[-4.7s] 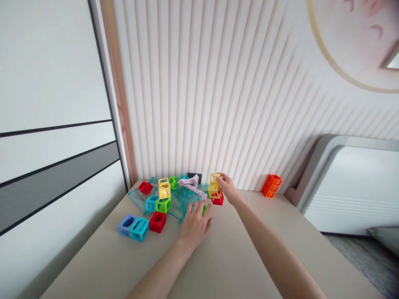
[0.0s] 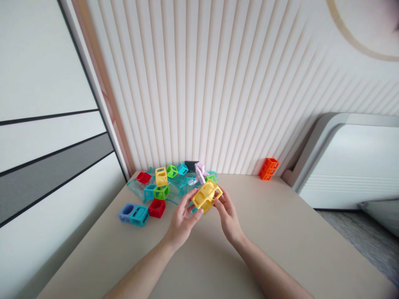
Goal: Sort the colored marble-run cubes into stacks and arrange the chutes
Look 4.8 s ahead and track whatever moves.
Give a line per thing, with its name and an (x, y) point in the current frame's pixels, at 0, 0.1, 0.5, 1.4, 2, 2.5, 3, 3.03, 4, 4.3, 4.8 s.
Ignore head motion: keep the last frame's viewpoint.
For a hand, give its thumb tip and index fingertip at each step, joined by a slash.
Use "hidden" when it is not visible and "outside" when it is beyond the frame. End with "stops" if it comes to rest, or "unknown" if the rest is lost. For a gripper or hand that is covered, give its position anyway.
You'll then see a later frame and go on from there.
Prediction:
yellow marble-run cube: (202, 201) (202, 202) (203, 204) (197, 200) (190, 197) (194, 201) (193, 201) (194, 201) (198, 196) stops
yellow marble-run cube: (212, 192) (212, 193) (215, 195) (214, 196) (216, 197) (209, 202) (208, 203) (208, 202) (200, 212) stops
left hand: (201, 209)/(197, 190) (201, 211)/(199, 192) (202, 211)/(200, 195) (189, 197)/(194, 186) (190, 199)/(187, 184) (194, 201)/(195, 189) (200, 208)/(195, 192) (200, 208)/(195, 191) (200, 205)/(201, 199) (195, 203)/(200, 195) (195, 202)/(197, 189)
right hand: (216, 198)/(215, 186) (216, 198)/(215, 186) (215, 197)/(215, 186) (215, 202)/(216, 185) (221, 195)/(216, 185) (211, 202)/(208, 189) (206, 206)/(205, 191) (206, 206)/(205, 191) (206, 205)/(202, 196) (205, 205)/(201, 199) (207, 204)/(202, 196)

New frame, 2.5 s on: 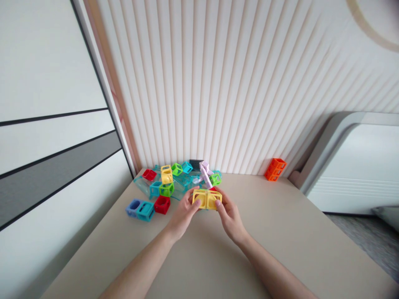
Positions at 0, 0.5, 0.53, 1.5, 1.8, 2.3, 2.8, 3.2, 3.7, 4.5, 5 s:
yellow marble-run cube: (199, 199) (199, 199) (199, 199) (203, 194) (204, 195) (206, 195) (197, 208) (190, 232) stops
yellow marble-run cube: (214, 200) (213, 201) (213, 200) (205, 210) (205, 211) (206, 209) (203, 220) (204, 231) stops
yellow marble-run cube: (167, 178) (167, 178) (167, 178) (167, 178) (167, 178) (167, 178) (168, 178) (169, 178) (176, 183) (192, 193) (188, 200)
yellow marble-run cube: (166, 169) (166, 169) (166, 169) (166, 169) (166, 169) (166, 169) (166, 170) (169, 167) (181, 169) (224, 196) (218, 200)
left hand: (200, 199)/(200, 187) (205, 206)/(201, 190) (205, 206)/(200, 189) (205, 203)/(206, 197) (200, 201)/(205, 193) (200, 200)/(202, 187) (172, 180)/(169, 171) (172, 181)/(171, 179) (177, 190)/(179, 190) (191, 201)/(189, 193) (187, 191)/(189, 186)
right hand: (216, 200)/(213, 188) (211, 204)/(210, 190) (211, 204)/(210, 190) (211, 203)/(207, 195) (210, 203)/(206, 197) (213, 203)/(207, 194) (206, 215)/(203, 203) (199, 237)/(192, 221) (200, 231)/(196, 211) (224, 201)/(224, 185) (222, 202)/(218, 189)

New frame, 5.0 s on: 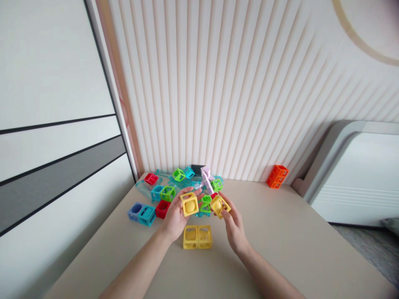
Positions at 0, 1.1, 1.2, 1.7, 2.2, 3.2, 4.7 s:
yellow marble-run cube: (190, 237) (190, 237) (190, 237) (190, 237) (190, 237) (188, 196) (201, 208)
yellow marble-run cube: (204, 237) (204, 237) (204, 237) (204, 237) (204, 237) (190, 212) (201, 225)
yellow marble-run cube: (189, 204) (196, 210) (201, 204) (196, 204) (201, 210) (225, 197) (216, 207)
yellow marble-run cube: (219, 206) (211, 211) (216, 207) (210, 206) (213, 215) (223, 213) (213, 227)
left hand: (189, 196)/(191, 191) (198, 202)/(201, 202) (196, 200)/(201, 200) (207, 213)/(202, 197) (207, 221)/(203, 194) (190, 194)/(189, 187) (210, 218)/(197, 192)
right hand: (223, 208)/(219, 194) (216, 209)/(210, 197) (219, 205)/(213, 196) (211, 214)/(211, 195) (207, 221)/(208, 199) (228, 199)/(230, 190) (217, 213)/(219, 199)

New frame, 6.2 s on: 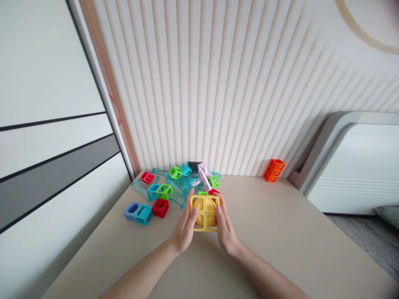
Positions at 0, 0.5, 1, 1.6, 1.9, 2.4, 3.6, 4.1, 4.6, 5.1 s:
yellow marble-run cube: (198, 204) (197, 203) (199, 208) (207, 202) (234, 181) (255, 179) (251, 169) stops
yellow marble-run cube: (198, 223) (198, 218) hidden hidden hidden (253, 185) (249, 176) stops
yellow marble-run cube: (212, 204) (212, 199) (214, 200) (217, 190) (245, 176) (266, 178) (261, 170) stops
yellow marble-run cube: (211, 223) (212, 215) hidden hidden hidden hidden (260, 176) stops
left hand: (194, 206)/(192, 191) (200, 209)/(189, 187) (198, 212)/(194, 194) (202, 219)/(203, 194) (206, 221)/(213, 211) (211, 229)/(216, 231) (211, 231)/(217, 235) (213, 231)/(218, 235) (196, 209)/(198, 191) (197, 210)/(201, 198)
right hand: (219, 207)/(214, 194) (216, 205)/(215, 189) (212, 212)/(218, 191) (206, 216)/(224, 187) (232, 190)/(254, 176) (251, 183)/(270, 177) (250, 181)/(254, 175) (243, 182)/(244, 184) (228, 192)/(226, 188) (210, 208)/(205, 193)

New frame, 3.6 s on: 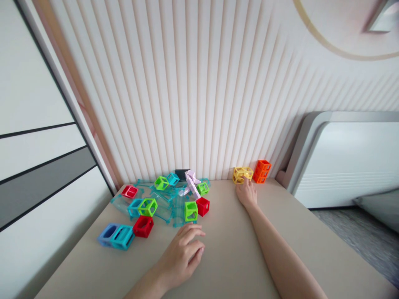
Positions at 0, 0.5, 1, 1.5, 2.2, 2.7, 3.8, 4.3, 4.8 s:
green marble-run cube: (191, 211) (191, 211) (191, 211) (190, 213) (188, 215) (181, 216) (178, 215) (184, 222) (186, 222)
green marble-run cube: (203, 189) (203, 189) (203, 189) (203, 189) (203, 189) (203, 189) (203, 189) (203, 190) (215, 194)
left hand: (199, 248)/(206, 253) (200, 249)/(206, 253) (183, 224)/(184, 203) (184, 225)/(188, 210) (182, 221)/(185, 215) (179, 218)/(177, 205) (168, 212)/(173, 204) (177, 215)/(183, 212) (179, 217)/(184, 214)
right hand: (239, 185)/(243, 178) (233, 187)/(234, 189) (217, 200)/(215, 195) (198, 221)/(193, 204) (197, 223)/(192, 206) (200, 217)/(196, 200) (205, 214)/(195, 201) (204, 200)/(204, 191) (216, 197)/(216, 193)

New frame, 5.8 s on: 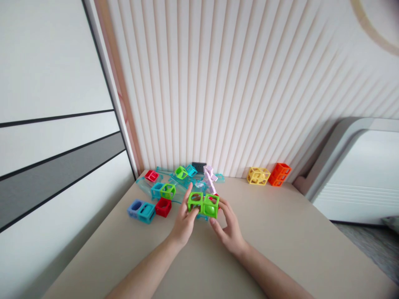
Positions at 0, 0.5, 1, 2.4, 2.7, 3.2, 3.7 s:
green marble-run cube: (195, 203) (197, 205) (199, 209) (208, 219) (205, 215) (205, 214) (209, 212)
green marble-run cube: (211, 206) (217, 210) (218, 209) (224, 204) (223, 204) (223, 207) (227, 205)
left hand: (199, 204)/(190, 185) (200, 204)/(199, 201) (203, 207)/(202, 206) (213, 215)/(213, 215) (210, 212)/(211, 212) (210, 210)/(212, 208) (209, 211)/(209, 208)
right hand: (212, 219)/(213, 202) (222, 215)/(216, 203) (225, 209)/(218, 204) (226, 204)/(227, 204) (225, 205)/(226, 204) (214, 216)/(226, 191) (216, 214)/(228, 192)

